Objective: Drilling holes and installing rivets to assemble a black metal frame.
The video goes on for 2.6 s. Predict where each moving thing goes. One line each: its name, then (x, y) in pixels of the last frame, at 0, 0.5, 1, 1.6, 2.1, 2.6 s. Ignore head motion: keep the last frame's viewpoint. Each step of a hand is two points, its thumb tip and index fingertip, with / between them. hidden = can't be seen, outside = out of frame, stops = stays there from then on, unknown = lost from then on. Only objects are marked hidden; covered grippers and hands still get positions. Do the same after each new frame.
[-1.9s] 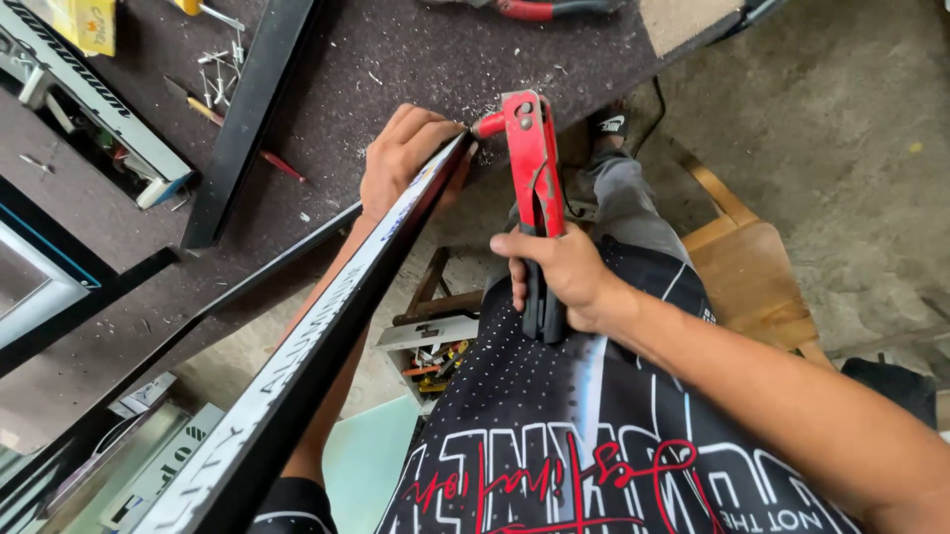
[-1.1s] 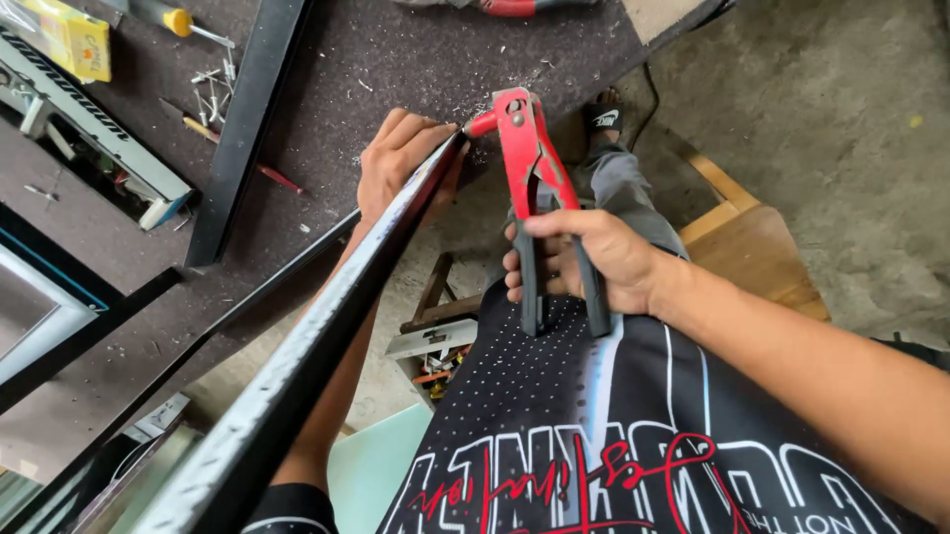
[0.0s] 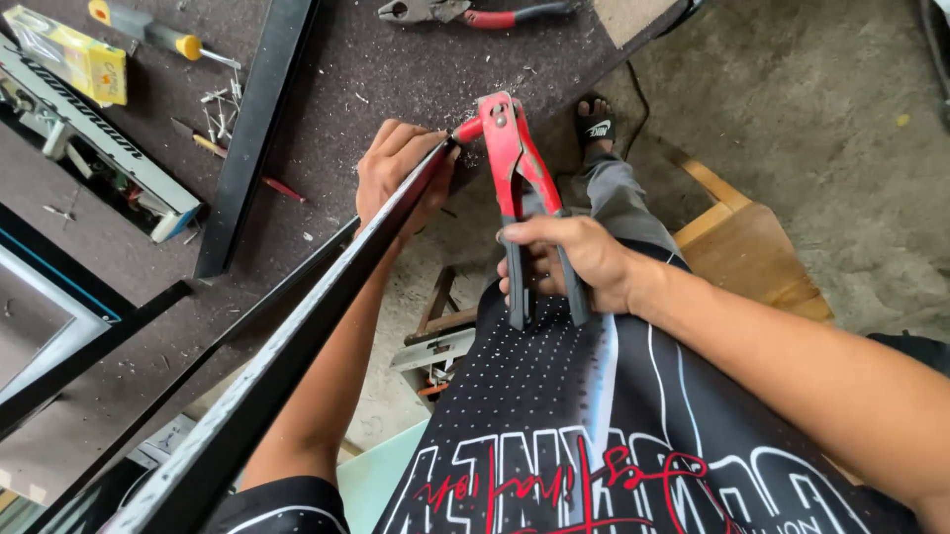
red hand rivet gun: (525, 193) (512, 200) (523, 179) (512, 212) (506, 192) outside
large black metal frame: (297, 334) (291, 345) (278, 347) (277, 360) (217, 353) (311, 315)
left hand: (452, 151)/(445, 139) (455, 151)/(446, 141) (449, 152)/(443, 142) (447, 157)/(439, 145) (441, 152)/(436, 143) (459, 175)/(447, 145)
right hand: (517, 225)/(506, 245) (483, 247)/(493, 270) (577, 174)/(562, 193) (494, 247)/(495, 267) (528, 218)/(559, 215) (389, 309)/(258, 200)

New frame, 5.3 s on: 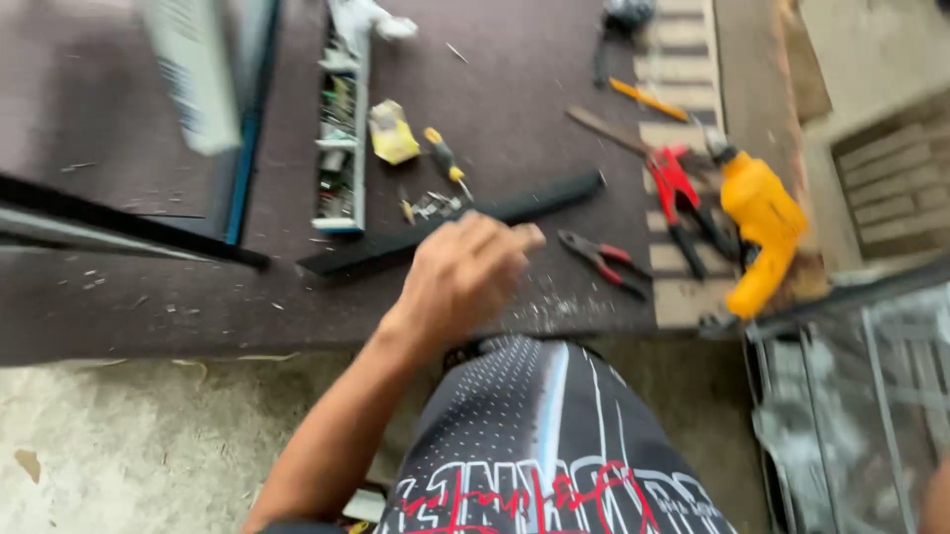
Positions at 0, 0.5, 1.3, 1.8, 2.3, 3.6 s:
large black metal frame: hidden outside (878, 312) (866, 347) (744, 350) (767, 287)
short black mitred metal bar: (438, 230) (484, 261) (526, 327) (553, 319) (537, 329) (512, 306)
left hand: (513, 264)/(526, 233) (515, 265)/(527, 240) (551, 333)/(560, 313) (453, 295)/(434, 295) (370, 262)/(333, 241) (520, 314)/(519, 303)

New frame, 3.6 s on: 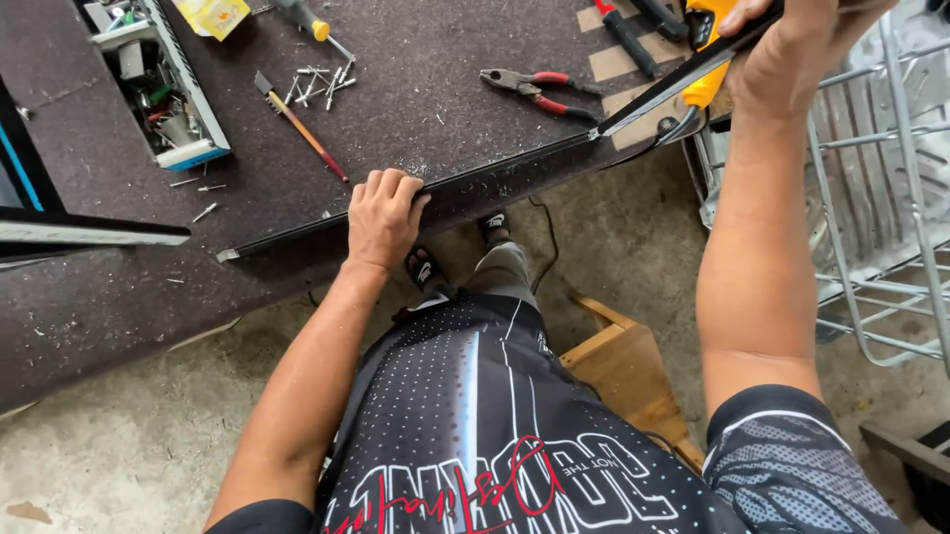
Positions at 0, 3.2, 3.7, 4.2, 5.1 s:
large black metal frame: (698, 68) (589, 99) (585, 99) (83, 164) (719, 84)
short black mitred metal bar: (413, 193) (371, 225) (371, 225) (371, 225) (422, 186)
left hand: (426, 198)/(420, 186) (198, 285)/(116, 274) (191, 287)/(115, 259) (210, 285)/(144, 258) (314, 252)/(295, 248)

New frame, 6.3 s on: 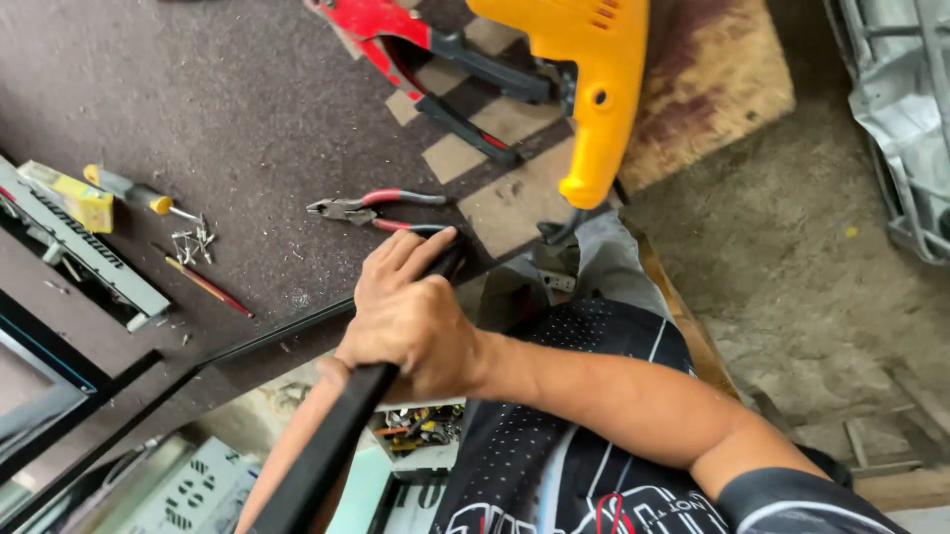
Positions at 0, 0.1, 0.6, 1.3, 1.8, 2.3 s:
yellow electric drill: (586, 37) (586, 37) (586, 37) (543, 47) (686, 119) (708, 221)
large black metal frame: (341, 423) (350, 412) (391, 415) (399, 365) (395, 372) (407, 364)
right hand: (326, 375)/(352, 364) (324, 367)/(350, 356) (373, 364)/(374, 316) (508, 41)/(503, 16) (801, 150)/(754, 109) (734, 236)/(699, 190)

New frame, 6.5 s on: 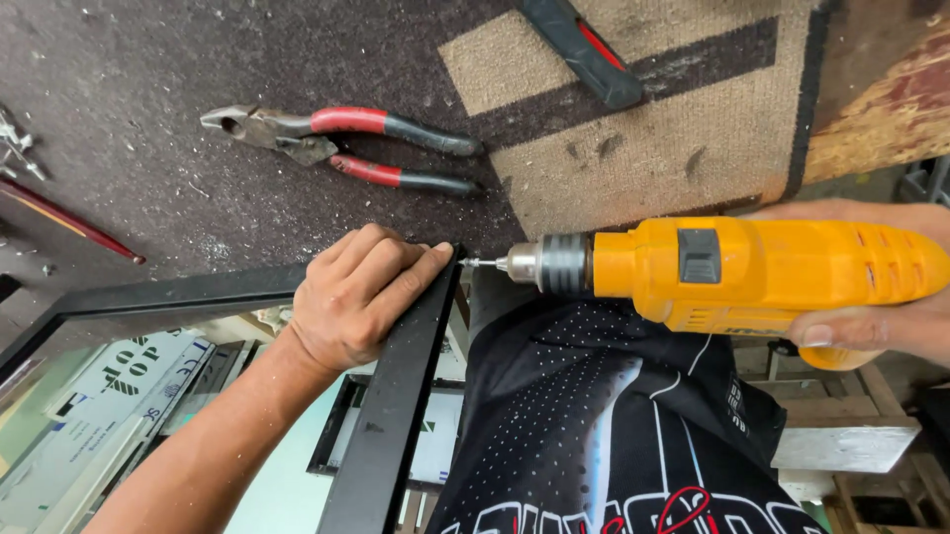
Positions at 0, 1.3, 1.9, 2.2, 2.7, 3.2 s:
yellow electric drill: (764, 276) (781, 326) (778, 313) (778, 334) (758, 338) (724, 370)
large black metal frame: (398, 400) (409, 409) (409, 415) (408, 420) (406, 417) (391, 442)
short black mitred metal bar: (252, 286) (237, 298) (233, 302) (237, 307) (242, 306) (242, 320)
right hand: (852, 324)/(814, 225) (813, 394)/(796, 270) (809, 383)/(788, 256) (795, 394)/(787, 260) (793, 395)/(773, 265) (745, 445)/(739, 308)

